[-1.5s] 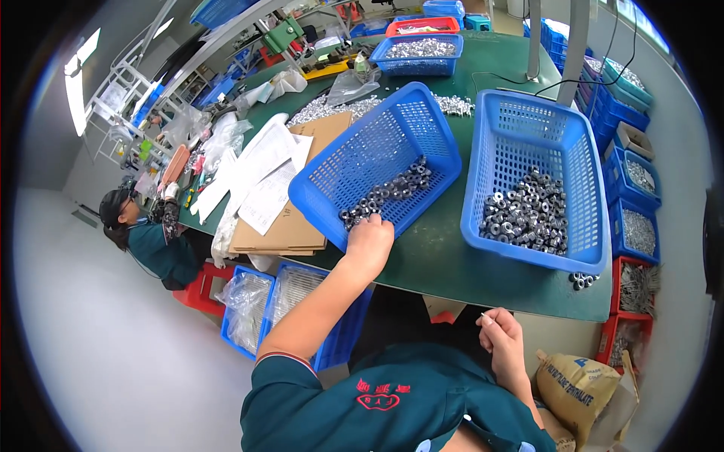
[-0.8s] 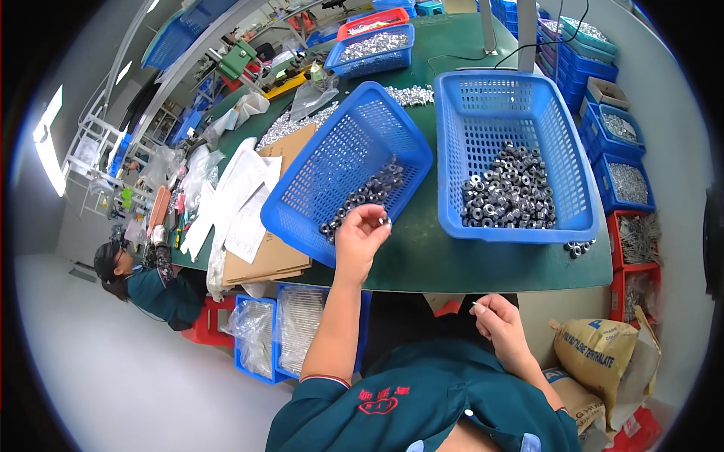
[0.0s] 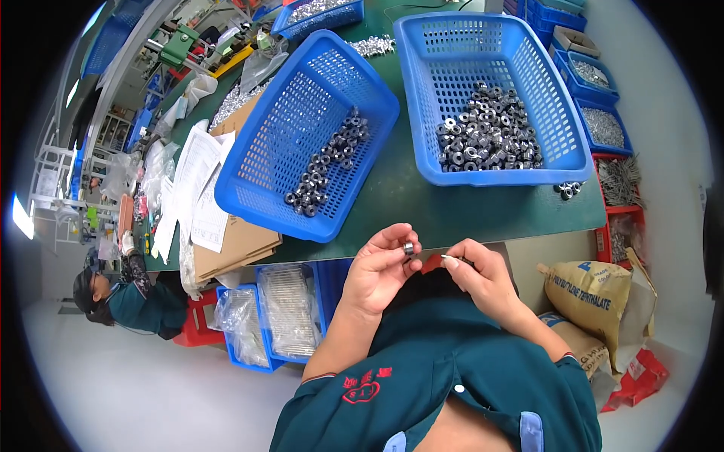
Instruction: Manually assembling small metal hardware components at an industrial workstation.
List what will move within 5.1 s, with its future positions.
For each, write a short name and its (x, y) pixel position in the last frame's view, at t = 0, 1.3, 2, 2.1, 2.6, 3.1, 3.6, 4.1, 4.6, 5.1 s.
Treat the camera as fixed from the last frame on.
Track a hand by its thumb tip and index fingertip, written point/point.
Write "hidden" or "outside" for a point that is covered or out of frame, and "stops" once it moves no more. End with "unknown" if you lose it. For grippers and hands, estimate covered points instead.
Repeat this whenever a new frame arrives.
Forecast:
thin metal pin tool: (451, 258) (434, 261) (448, 260) (459, 259) (473, 250) (496, 246) (477, 255) (472, 259) (457, 256) (437, 266)
small chrome collar: (408, 249) (425, 256) (434, 254) (437, 251) (473, 248) hidden hidden hidden hidden hidden
small chrome collar: hidden hidden hidden hidden hidden hidden hidden (344, 168) (382, 214) (422, 256)
left hand: (399, 250)/(406, 228) (420, 264)/(421, 245) (429, 260)/(447, 231) (429, 256)/(448, 224) (459, 250)/(497, 222) (485, 148)/(489, 148) (346, 161)/(344, 157) (351, 172)/(346, 165) (373, 216)/(378, 203) (411, 259)/(419, 243)
right hand: (447, 262)/(447, 264) (443, 258)/(442, 273) (451, 268)/(457, 267) (460, 265)/(465, 263) (482, 260)/(482, 254) (497, 252)/(492, 256) (480, 258)/(474, 264) (474, 263)/(469, 267) (458, 263)/(457, 264) (435, 269)/(439, 266)

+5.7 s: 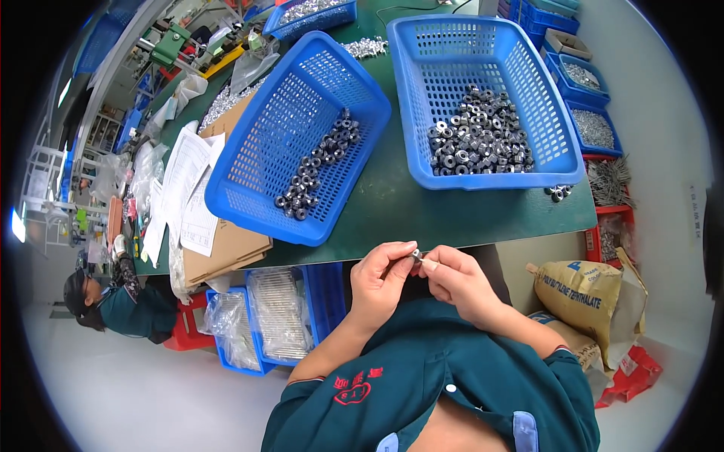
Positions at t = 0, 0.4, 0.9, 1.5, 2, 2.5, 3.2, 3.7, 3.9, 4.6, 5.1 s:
thin metal pin tool: (422, 260) (440, 259) (458, 255) (477, 250) (464, 256) (455, 265) (449, 269) (444, 270) (444, 262) (434, 261) (443, 260)
small chrome collar: (416, 255) (424, 259) (430, 260) hidden hidden hidden hidden hidden hidden hidden hidden
small chrome collar: hidden hidden hidden hidden hidden hidden hidden (360, 203) (393, 227) (426, 258) (425, 260)
left hand: (409, 260)/(412, 246) (417, 262)/(421, 242) (423, 265)/(443, 235) (463, 159)/(471, 160) (330, 201)/(332, 196) (332, 191)/(336, 175) (323, 173)/(314, 170) (358, 209)/(354, 194) (388, 232)/(388, 218) (419, 264)/(424, 251) (420, 266)/(421, 235)
right hand: (426, 263)/(426, 276) (440, 262)/(437, 272) (453, 271)/(452, 265) (479, 256)/(480, 257) (466, 259)/(466, 260) (457, 270)/(457, 270) (450, 274)/(450, 271) (445, 275)/(445, 271) (441, 269)/(445, 264) (433, 267)/(437, 272) (444, 262)/(442, 270)

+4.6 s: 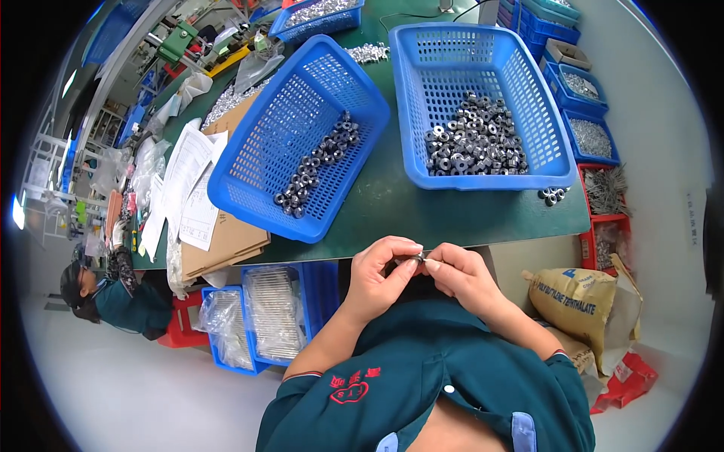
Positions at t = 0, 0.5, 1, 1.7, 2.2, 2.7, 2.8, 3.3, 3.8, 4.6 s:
thin metal pin tool: (428, 260) (437, 259) (440, 259) (467, 258) (451, 263) (450, 267) (449, 267) (445, 270) (435, 254) (418, 260)
small chrome collar: hidden hidden hidden hidden hidden hidden hidden (345, 185) (384, 236) (407, 257)
left hand: (413, 262)/(418, 249) (414, 265)/(415, 234) (423, 257)/(437, 225) (479, 156)/(492, 152) (330, 166)/(330, 159) (339, 179)/(334, 173) (345, 185)/(338, 178) (351, 191)/(344, 185) (375, 238)/(385, 228) (407, 261)/(405, 252)
right hand: (427, 265)/(431, 270) (438, 261)/(436, 269) (448, 265)/(450, 258) (469, 263)/(471, 262) (454, 267)/(456, 265) (451, 271)/(455, 269) (449, 271)/(454, 269) (445, 274)/(449, 271) (435, 260)/(439, 259) (421, 262)/(424, 276)

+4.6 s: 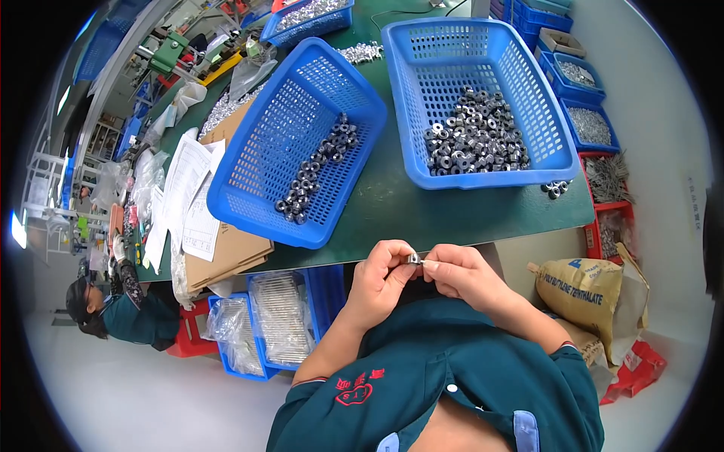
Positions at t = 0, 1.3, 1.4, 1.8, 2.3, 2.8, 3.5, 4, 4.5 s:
thin metal pin tool: (424, 261) (470, 246) (471, 250) (472, 249) (462, 256) (452, 262) (429, 260) (426, 265) (436, 262)
small chrome collar: hidden hidden hidden hidden hidden (351, 188) (412, 260) (416, 264) (423, 262)
left hand: (413, 263)/(410, 254) (446, 147)/(451, 141) (450, 141)/(449, 142) (373, 132)/(376, 125) (356, 174)/(342, 166) (354, 194)/(347, 190) (414, 268)/(409, 253) (417, 274)/(416, 264) (415, 264)/(421, 256)
right hand: (427, 264)/(431, 277) (474, 251)/(476, 247) (476, 256)/(477, 253) (476, 253)/(479, 252) (465, 263)/(469, 260) (455, 267)/(458, 263) (433, 266)/(440, 266) (441, 273)/(440, 268) (438, 267)/(446, 267)

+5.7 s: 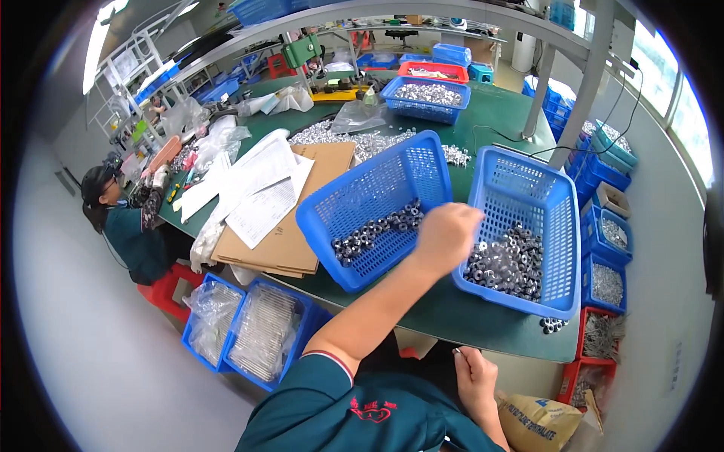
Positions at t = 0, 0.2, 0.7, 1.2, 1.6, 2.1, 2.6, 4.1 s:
thin metal pin tool: (457, 350) (448, 348) (444, 354) (437, 353) (431, 355) (433, 353) (431, 346) (465, 334)
small chrome collar: hidden hidden hidden (396, 252) (401, 289) (410, 322) (420, 338) hidden
left hand: (471, 231)/(475, 227) (403, 234)/(404, 224) (402, 259)/(397, 241) (397, 258)/(396, 249) (399, 294)/(404, 281) (408, 328)/(420, 316) (416, 343)/(426, 315) (447, 317)/(484, 296)
right hand: (458, 355)/(460, 354) (449, 353)/(451, 353) (444, 357)/(446, 355) (438, 357)/(441, 354) (431, 360)/(434, 357) (430, 358)/(435, 353) (431, 352)/(435, 350) (466, 341)/(468, 335)

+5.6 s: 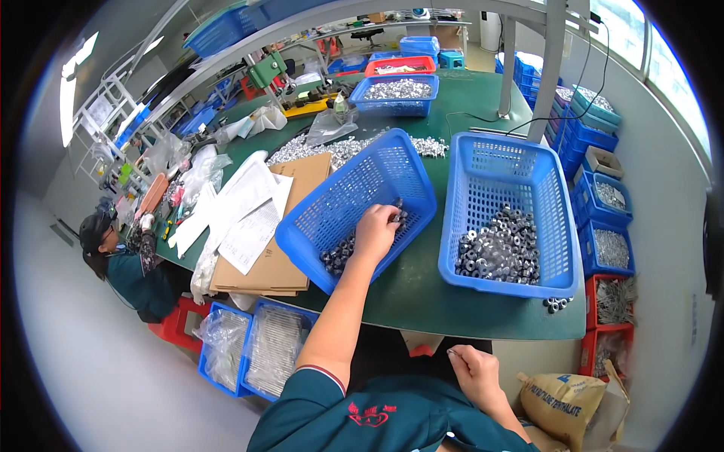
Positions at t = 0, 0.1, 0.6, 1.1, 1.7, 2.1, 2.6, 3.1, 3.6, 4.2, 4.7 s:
thin metal pin tool: (451, 350) (450, 351) (440, 337) (428, 341) (442, 344) (436, 344) (490, 323) (480, 341) (465, 343) (460, 342) (458, 343)
small chrome collar: (397, 218) (397, 227) (415, 323) (422, 340) (425, 337) (432, 341) hidden hidden hidden hidden hidden
left hand: (394, 225)/(399, 213) (397, 234)/(399, 220) (412, 330)/(418, 305) (418, 345)/(427, 318) (420, 342)/(437, 317) (421, 342)/(447, 317) (470, 304)/(502, 287) (489, 237)/(495, 237) (399, 231)/(399, 221) (403, 248)/(395, 239) (393, 249)/(392, 246)
right hand: (452, 355)/(455, 353) (451, 355)/(453, 354) (440, 342)/(443, 339) (436, 345)/(438, 344) (444, 347)/(435, 353) (442, 350)/(442, 349) (490, 326)/(479, 331) (479, 345)/(471, 348) (464, 346)/(457, 350) (460, 346)/(453, 350) (458, 347)/(451, 351)

